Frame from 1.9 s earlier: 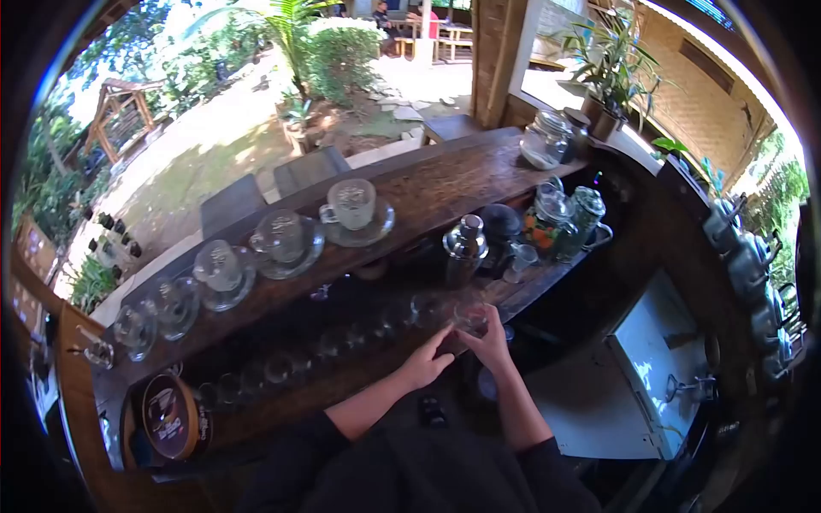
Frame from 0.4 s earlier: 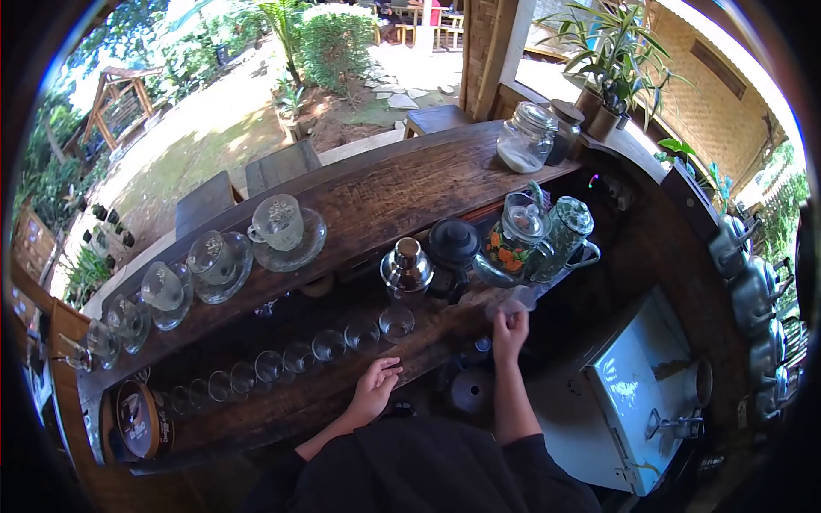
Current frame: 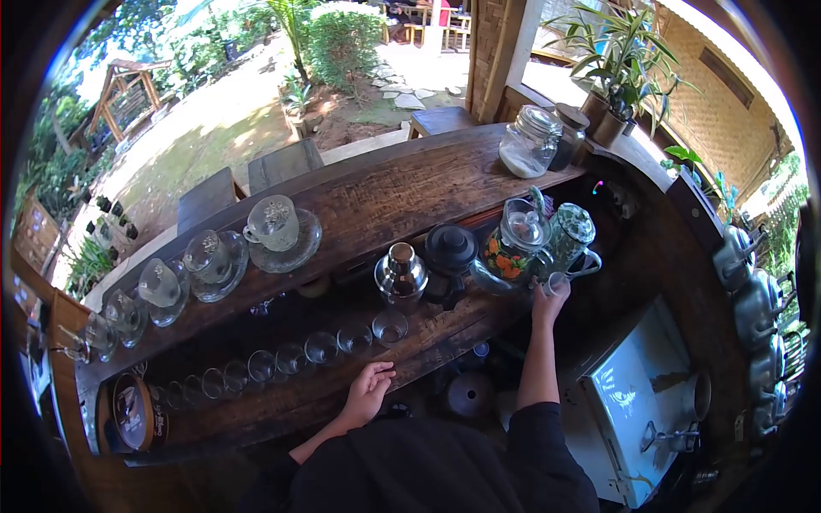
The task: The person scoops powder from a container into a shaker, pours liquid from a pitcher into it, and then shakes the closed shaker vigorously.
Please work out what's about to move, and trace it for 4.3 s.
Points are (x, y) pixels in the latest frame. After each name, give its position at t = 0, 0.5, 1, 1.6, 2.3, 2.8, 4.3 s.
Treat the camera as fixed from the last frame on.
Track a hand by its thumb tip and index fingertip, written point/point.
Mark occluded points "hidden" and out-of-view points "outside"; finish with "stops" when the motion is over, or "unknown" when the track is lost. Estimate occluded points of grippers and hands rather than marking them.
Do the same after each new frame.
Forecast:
small clear measuring cup: (557, 283) (548, 267) (554, 271) hidden hidden (550, 276) (550, 276)
steel cocktail shaker cup: (402, 287) (402, 287) (402, 287) (402, 287) (402, 287) (402, 287) (441, 326)
domed steel shaker lid: (402, 265) (402, 265) (402, 265) (402, 265) (402, 265) (402, 265) (420, 280)
left hand: (388, 381)/(391, 365) (386, 376)/(390, 365) (386, 378)/(390, 366) (385, 379)/(389, 368) (384, 380)/(389, 370) (365, 346)/(374, 333) (432, 353)/(385, 253)
right hand: (538, 283)/(560, 277) (539, 271)/(558, 263) (535, 273)/(553, 267) (530, 264)/(563, 238) (511, 254)/(539, 221) (446, 288)/(466, 275) (423, 369)/(465, 289)

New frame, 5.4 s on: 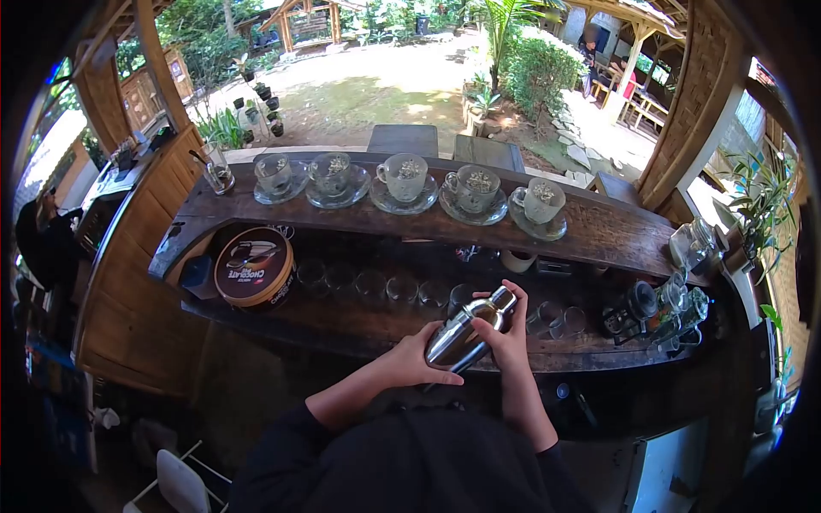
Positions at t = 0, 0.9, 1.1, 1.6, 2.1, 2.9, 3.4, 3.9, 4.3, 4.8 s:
steel cocktail shaker cup: (452, 348) (440, 351) (444, 352) (477, 366) (503, 350) (505, 333) (519, 329) stops
domed steel shaker lid: (493, 309) (478, 310) (484, 314) (555, 340) (591, 344) stops
small plastic powder container: (196, 281) (196, 281) (196, 281) (196, 281) (196, 281) (196, 281) (196, 281) (201, 283) (198, 283) (269, 328)
blue plastic lid: (194, 273) (194, 273) (194, 273) (194, 273) (194, 273) (194, 273) (194, 273) (197, 274) (194, 274) (264, 317)
left hand: (456, 382)/(446, 330) (445, 383)/(441, 330) (450, 382)/(446, 332) (465, 405)/(481, 350) (510, 382)/(497, 335) (520, 358)/(500, 331) (306, 341)/(291, 336) (210, 293)/(180, 278) (210, 287)/(181, 276) (291, 341)/(248, 311)
right hand: (477, 323)/(506, 283) (453, 334)/(483, 286) (459, 338)/(494, 288) (565, 348)/(582, 322) (582, 350)/(611, 332) (652, 357)/(661, 350) (629, 367)/(625, 369) (588, 361)/(582, 365) (525, 363)/(524, 360) (393, 359)/(391, 332)

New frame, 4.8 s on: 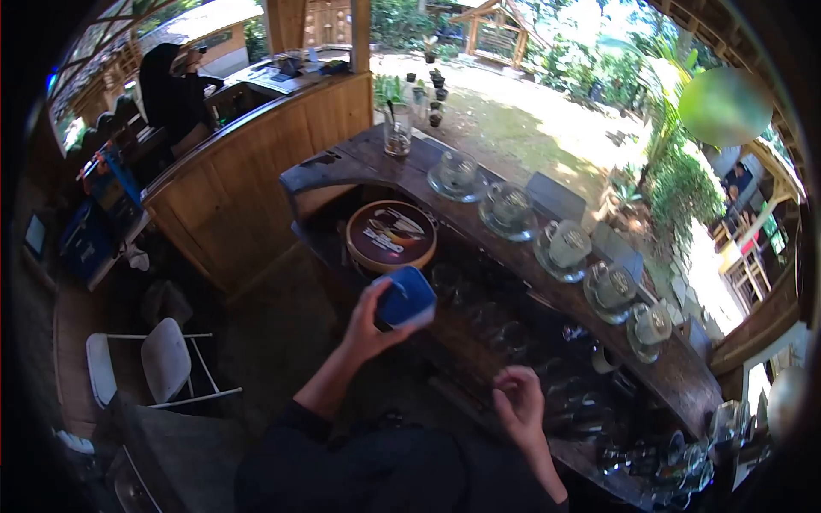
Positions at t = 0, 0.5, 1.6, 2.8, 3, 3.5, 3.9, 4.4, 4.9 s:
small plastic powder container: (402, 308) (507, 394) (510, 393) (538, 398) (538, 398) (518, 399) (516, 389) stops
blue plastic lid: (404, 296) (511, 385) (513, 384) (527, 382) (531, 392) (525, 389) (472, 342) (469, 355) (473, 362)
small metal spoon: hidden hidden hidden hidden (557, 418) (536, 402) (536, 401) (539, 412) (529, 384)
left hand: (412, 329)/(390, 281) (495, 410)/(494, 362) (339, 239)/(330, 240) (552, 413)/(565, 408) (527, 389)/(539, 375) (518, 390)/(523, 382) (461, 338)/(471, 332) (461, 324)/(473, 345) (476, 333)/(463, 344)
right hand: (496, 394)/(510, 372) (496, 407)/(526, 374) (498, 407)/(525, 382) (569, 407)/(557, 400) (566, 414)/(553, 411) (497, 410)/(522, 399) (511, 416)/(542, 399) (541, 420)/(536, 415) (531, 385)/(523, 383)

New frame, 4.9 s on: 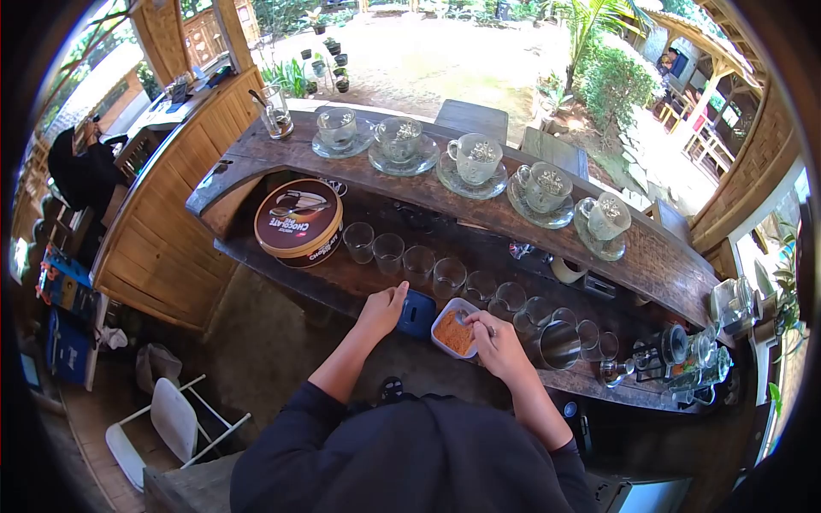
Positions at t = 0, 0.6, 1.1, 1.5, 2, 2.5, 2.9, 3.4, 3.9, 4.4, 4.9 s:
left hand: (404, 284)/(401, 299) (427, 338)/(421, 299) (444, 353)/(444, 313) stops
right hand: (476, 324)/(469, 323) (474, 320)/(478, 317) (474, 327)/(477, 327) (485, 329)/(488, 334) (489, 330)/(492, 335) (489, 331)/(491, 335) (489, 332)/(492, 337) (490, 332)/(493, 337) (483, 327)/(488, 331) (477, 329)/(483, 333) (487, 327)/(490, 332)

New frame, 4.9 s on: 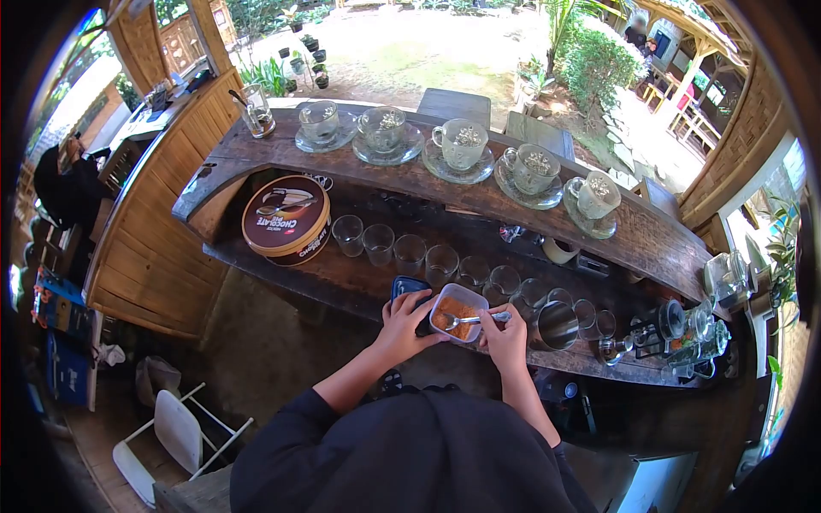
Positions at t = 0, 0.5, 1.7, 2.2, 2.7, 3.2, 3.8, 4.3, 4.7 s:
small plastic powder container: (458, 313) (459, 313) (460, 314) (460, 313) (459, 314) (459, 314) (460, 333) (471, 340) (400, 342)
blue plastic lid: (410, 298) (410, 298) (410, 298) (410, 298) (410, 304) (395, 293) (460, 323) (469, 332) (393, 335)
small metal spoon: (471, 319) (473, 320) (472, 319) (555, 324) (579, 332) (493, 327) (489, 329) (494, 332) (432, 329)
left hand: (442, 341)/(438, 299) (443, 341)/(438, 300) (441, 340)/(438, 300) (438, 339)/(437, 300) (401, 312)/(413, 292) (383, 298)/(383, 282) (443, 340)/(466, 323) (463, 357)/(473, 335) (397, 361)/(395, 328)
right hand: (483, 312)/(486, 317) (486, 311)/(489, 316) (493, 311)/(495, 317) (584, 321)/(584, 327) (587, 347)/(593, 347) (510, 329)/(516, 329) (453, 352)/(484, 303) (465, 360)/(488, 306) (404, 359)/(409, 312)

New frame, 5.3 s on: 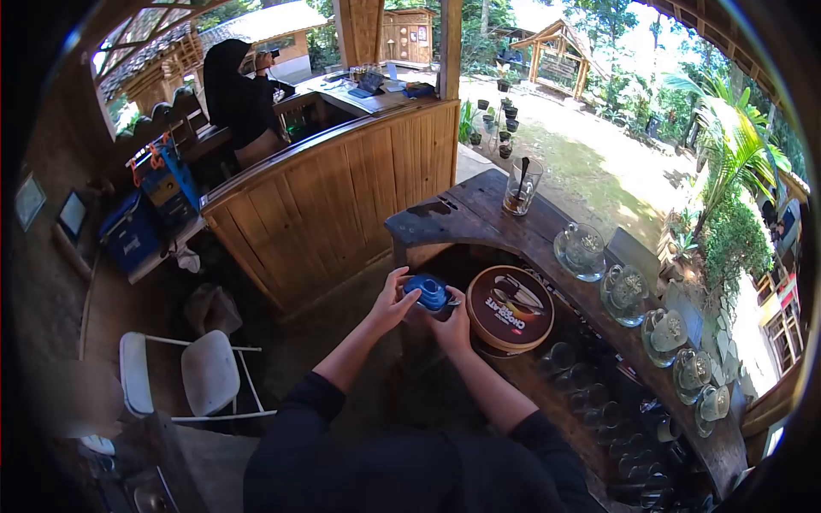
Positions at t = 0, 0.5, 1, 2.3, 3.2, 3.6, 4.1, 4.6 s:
small plastic powder container: (427, 303) (432, 276) (445, 282) stops
blue plastic lid: (426, 291) (432, 265) (449, 275) stops
left hand: (416, 290)/(410, 271) (421, 270)/(413, 268) (422, 310)/(419, 324) outside outside outside outside outside
right hand: (417, 314)/(448, 289) (420, 285)/(461, 264) (493, 396)/(490, 376) unknown

